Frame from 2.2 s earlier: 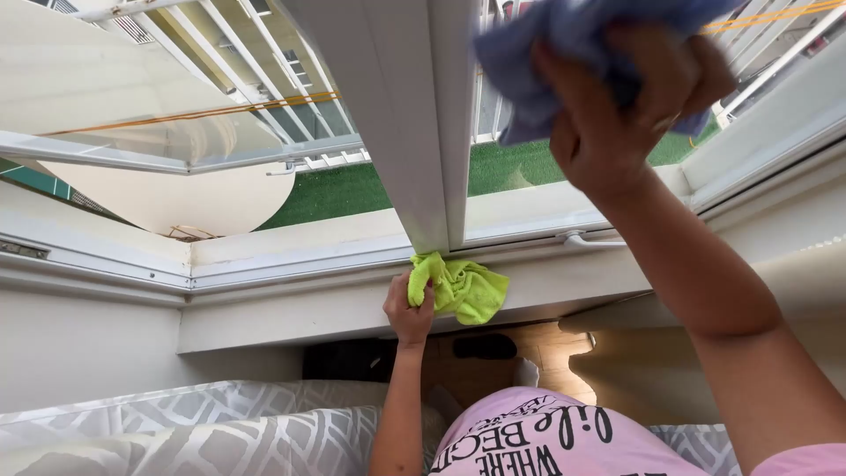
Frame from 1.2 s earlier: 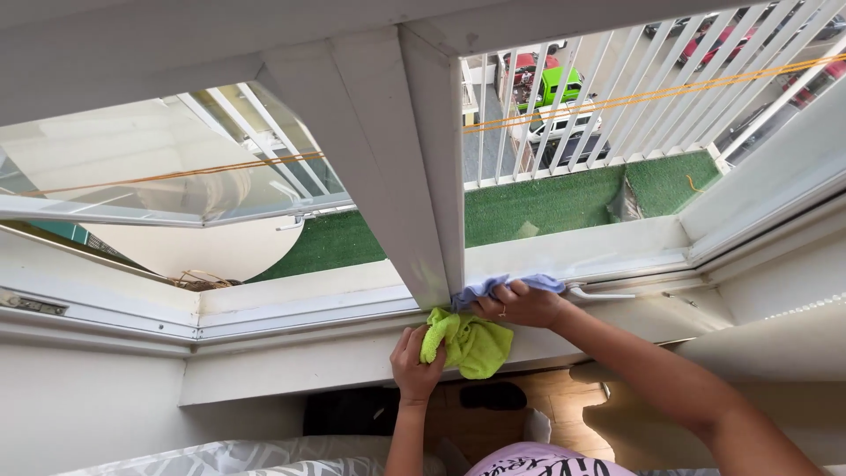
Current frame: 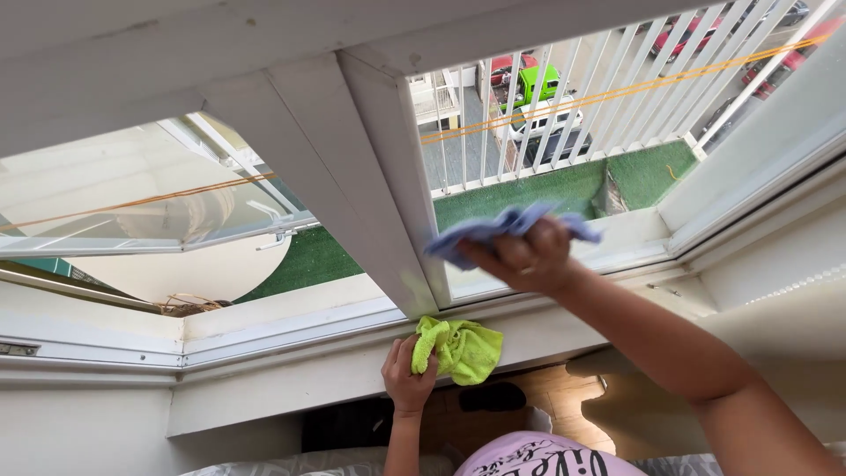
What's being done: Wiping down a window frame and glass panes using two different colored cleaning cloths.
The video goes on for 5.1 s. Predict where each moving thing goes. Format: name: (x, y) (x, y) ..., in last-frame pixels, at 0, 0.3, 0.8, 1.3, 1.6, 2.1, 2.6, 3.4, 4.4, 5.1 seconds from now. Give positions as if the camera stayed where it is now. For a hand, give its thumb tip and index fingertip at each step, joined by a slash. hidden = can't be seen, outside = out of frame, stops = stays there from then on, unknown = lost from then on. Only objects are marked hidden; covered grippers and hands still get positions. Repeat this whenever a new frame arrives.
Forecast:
blue cleaning cloth: (509, 229) (505, 288) (561, 220) (681, 93) (552, 268) (564, 246) (621, 237) (718, 222) (448, 321) (459, 280)
right hand: (453, 259)/(459, 235) (489, 302)/(466, 300) (534, 244)/(532, 228) (701, 114)/(678, 64) (528, 285)/(512, 277) (539, 259)/(544, 250) unknown

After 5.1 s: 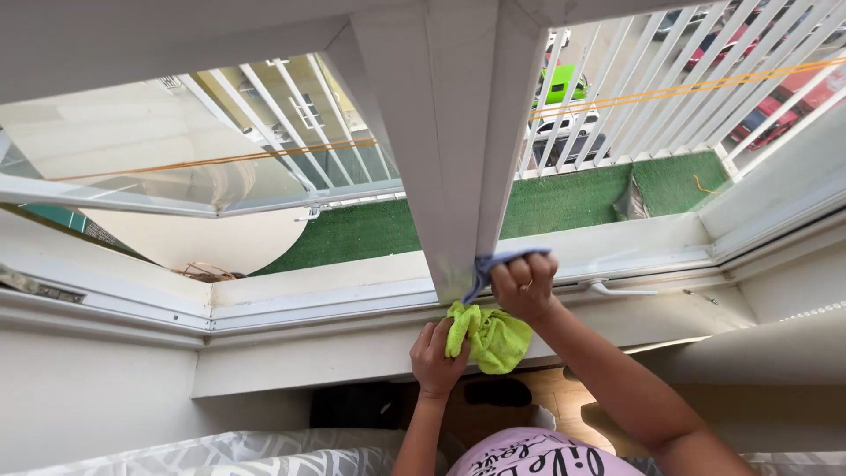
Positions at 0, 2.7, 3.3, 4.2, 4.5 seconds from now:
blue cleaning cloth: (502, 266) (804, 210) outside outside (488, 248)
right hand: (489, 263)/(498, 268) (804, 206)/(823, 208) outside outside (476, 260)/(479, 248)

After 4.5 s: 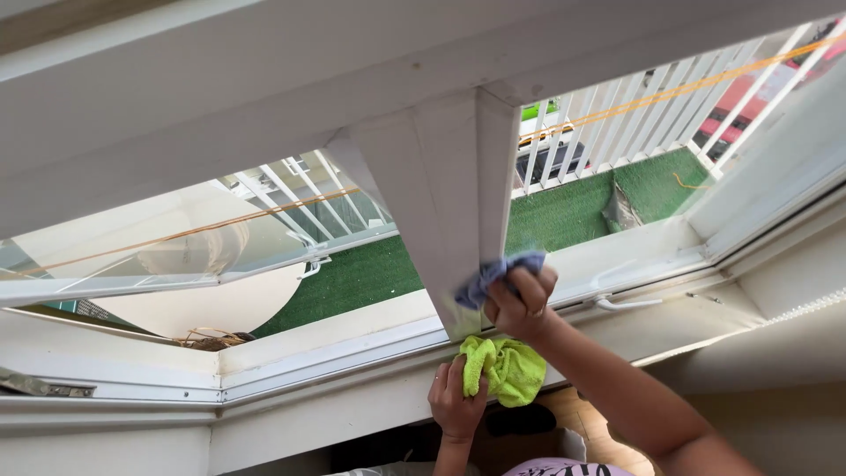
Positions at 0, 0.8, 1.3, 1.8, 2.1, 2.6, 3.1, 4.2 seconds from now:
blue cleaning cloth: (497, 276) (491, 308) (717, 97) (614, 249) (721, 163) outside (715, 260) (504, 219)
right hand: (486, 290)/(488, 277) (487, 303)/(490, 305) (733, 124)/(737, 77) (586, 280)/(590, 264) (716, 169)/(751, 208) outside (725, 274)/(729, 257) (514, 242)/(507, 217)

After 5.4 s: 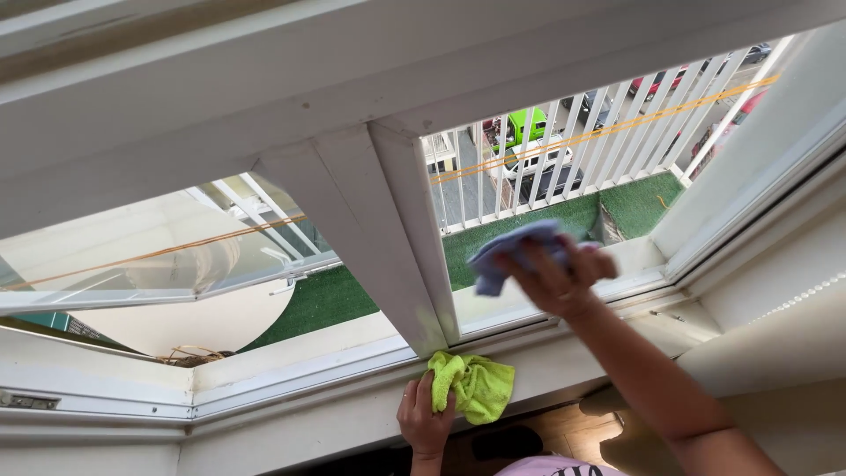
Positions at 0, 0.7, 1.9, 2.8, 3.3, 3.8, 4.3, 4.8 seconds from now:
blue cleaning cloth: (516, 251) (564, 126) (489, 337) (485, 303) (485, 326) (573, 237) (675, 173) (600, 299)
right hand: (483, 264)/(497, 251) (543, 190)/(513, 151) (491, 342)/(490, 348) (474, 315)/(476, 314) (466, 333)/(469, 334) (538, 252)/(545, 263) (692, 200)/(674, 174) (596, 310)/(574, 310)

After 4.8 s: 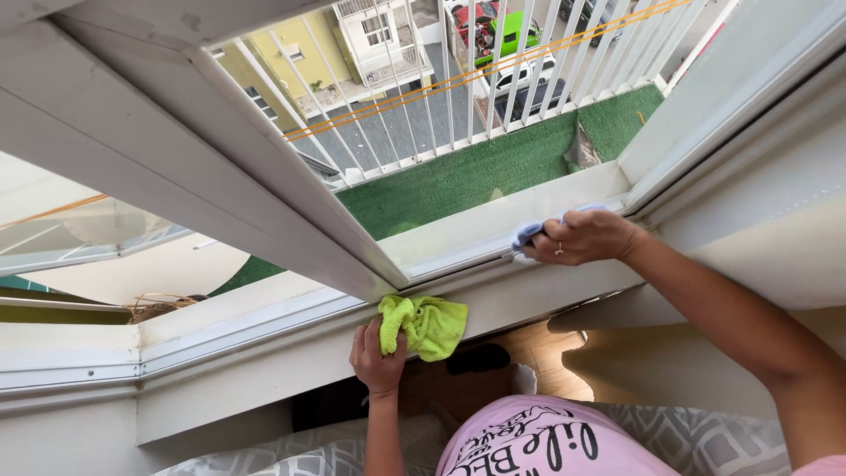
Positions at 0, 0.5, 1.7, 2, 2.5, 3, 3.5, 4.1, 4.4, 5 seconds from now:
blue cleaning cloth: (549, 230) (580, 183) (642, 120) (420, 221) (434, 240) (431, 234) (432, 231) (428, 232) (476, 103) (494, 192)
neon green cleaning cloth: (423, 327) (422, 326) (456, 312) (448, 319) stops
white-framed casement window: (66, 222) (66, 222) (66, 222) (66, 222) (35, 176) (34, 211) (60, 255) (57, 255) (61, 248) (60, 263)
left hand: (398, 328)/(381, 318) (398, 328)/(380, 318) (476, 338)/(473, 307) (327, 302)/(304, 292) (212, 240)/(224, 241) (214, 282)/(237, 288) (219, 343)/(245, 344) (311, 335)/(300, 342) (313, 338)/(301, 345) (306, 335)/(304, 341)
right hand: (544, 242)/(522, 243) (540, 201)/(558, 195) (626, 143)/(632, 116) (401, 233)/(410, 237) (429, 254)/(423, 245) (425, 246)/(425, 242) (439, 243)/(423, 241) (443, 245)/(419, 242) (502, 100)/(543, 59) (457, 230)/(473, 202)

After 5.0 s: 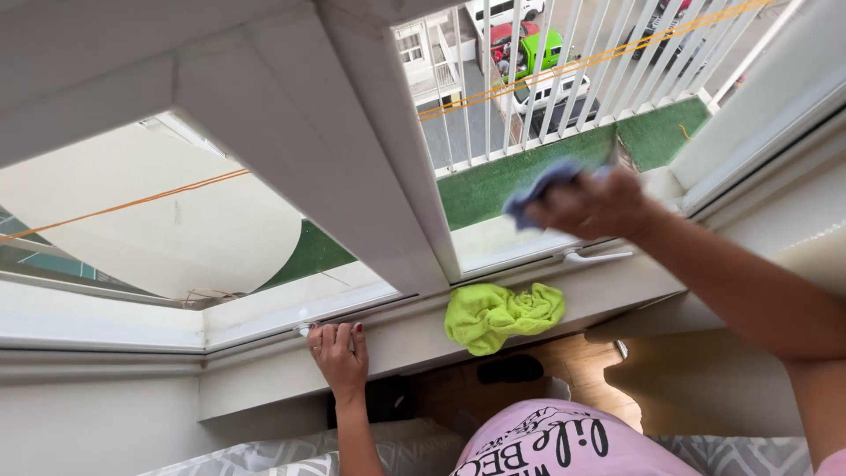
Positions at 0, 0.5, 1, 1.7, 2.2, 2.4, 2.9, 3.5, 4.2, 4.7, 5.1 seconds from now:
blue cleaning cloth: (549, 189) (583, 244) (556, 227) (805, 118) (628, 263) (536, 322) (434, 370) (299, 221) (10, 227) (303, 244) (213, 323)
neon green cleaning cloth: (502, 316) (502, 316) (502, 316) (502, 316) (502, 316) (502, 316) (502, 316) (502, 316) (505, 297) (504, 303) (509, 305)
left hand: (356, 326)/(353, 332) (348, 325)/(349, 340) (345, 325)/(349, 342) (364, 339)/(349, 334) (488, 393)/(486, 357) (534, 400)/(486, 321) (378, 377)/(388, 355) (393, 218)/(380, 189) (159, 219)/(86, 179) (340, 245)/(331, 222) (222, 311)/(197, 320)
right hand: (510, 226)/(528, 199) (592, 251)/(572, 244) (526, 237)/(547, 225) (808, 137)/(807, 108) (674, 243)/(643, 243) (537, 305)/(519, 296) (522, 292)/(505, 317) (513, 312)/(496, 318) (489, 313)/(483, 293) (488, 313)/(483, 297) (486, 321)/(480, 301)

